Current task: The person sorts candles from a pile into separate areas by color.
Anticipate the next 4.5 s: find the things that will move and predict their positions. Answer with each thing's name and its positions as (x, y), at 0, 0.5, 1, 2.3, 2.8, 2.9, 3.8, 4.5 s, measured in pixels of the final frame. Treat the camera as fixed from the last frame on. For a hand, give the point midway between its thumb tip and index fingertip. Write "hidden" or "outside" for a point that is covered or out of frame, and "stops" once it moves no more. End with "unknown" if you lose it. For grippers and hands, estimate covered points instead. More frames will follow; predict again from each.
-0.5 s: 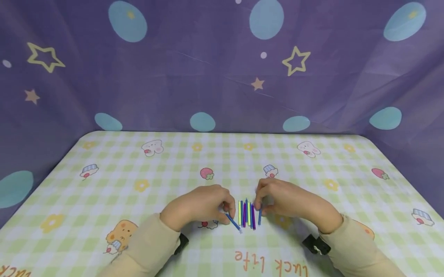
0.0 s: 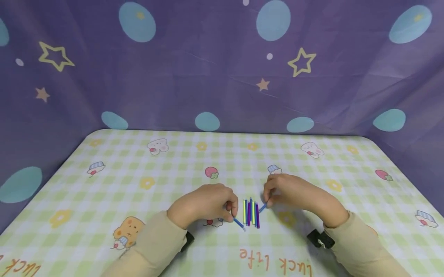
blue candle: (239, 223) (238, 224) (240, 224) (236, 205) (234, 187) (237, 182) (243, 177) (244, 177)
blue candle: (263, 208) (241, 183) (232, 176) (242, 176) stops
left hand: (226, 220) (227, 220) (227, 220) (219, 208) (218, 188) (221, 183) (225, 175) (229, 174)
right hand: (262, 204) (242, 182) (233, 175) (249, 184) (253, 201) (254, 204) (252, 213) (253, 213)

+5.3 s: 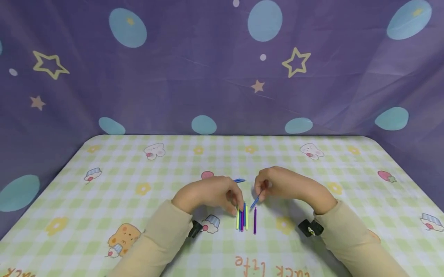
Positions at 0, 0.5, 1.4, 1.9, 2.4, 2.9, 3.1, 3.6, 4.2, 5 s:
blue candle: (255, 202) (237, 176) (231, 177) (236, 175) stops
blue candle: (240, 220) (240, 220) (238, 220) (238, 219) (236, 203) (233, 178) (232, 178) (228, 174) (227, 177) (230, 177)
left hand: (232, 213) (235, 215) (233, 216) (232, 215) (231, 199) (223, 177) (221, 176) (218, 171) (215, 177) (224, 179)
right hand: (254, 198) (238, 175) (232, 175) (246, 184) (250, 202) (246, 210) stops

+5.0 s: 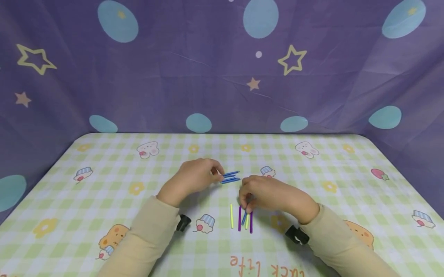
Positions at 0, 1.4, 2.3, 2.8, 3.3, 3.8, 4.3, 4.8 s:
blue candle: (245, 217) (233, 173) (226, 171) stops
yellow candle: (232, 216) (233, 215) (234, 217) (236, 217) (233, 212) (205, 193) (190, 177) (181, 183)
left hand: (219, 178) (226, 214) (225, 212) (226, 211) (220, 207) (194, 192) (180, 178) (171, 181)
right hand: (242, 211) (236, 172) (227, 171) (240, 178) (244, 195) (244, 205) (241, 211) (243, 212)

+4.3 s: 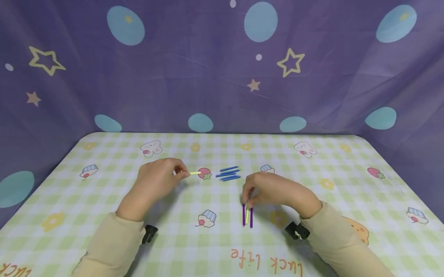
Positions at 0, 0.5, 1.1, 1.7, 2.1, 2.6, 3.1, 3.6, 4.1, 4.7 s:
yellow candle: (194, 173) (185, 178) (185, 182) (184, 180) stops
yellow candle: (248, 215) (248, 215) (247, 215) (241, 213) (228, 199) (184, 182) stops
left hand: (183, 175) (175, 178) (173, 185) (174, 185) (172, 185) (166, 185) (163, 186) (171, 185) (191, 186) (212, 199)
right hand: (242, 206) (243, 208) (242, 210) (242, 207) (230, 193) (188, 178) (179, 177) (193, 177) (222, 183) (241, 195)

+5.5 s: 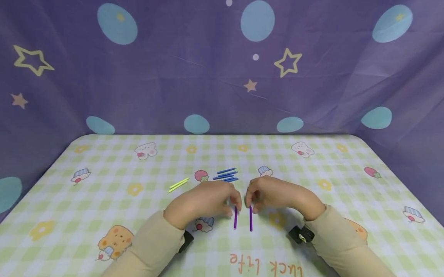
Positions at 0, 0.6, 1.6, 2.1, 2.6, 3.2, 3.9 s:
purple candle: (235, 217) (233, 217) (231, 219) (231, 218) (232, 215) (249, 200) (278, 182)
purple candle: (250, 218) (251, 219) (263, 180) (271, 177) (272, 178) (273, 179) (280, 181)
left hand: (229, 214) (227, 217) (222, 217) (222, 216) (221, 212) (237, 199) (267, 180)
right hand: (246, 210) (247, 214) (266, 178) (273, 175) (275, 180) (276, 182) (283, 181)

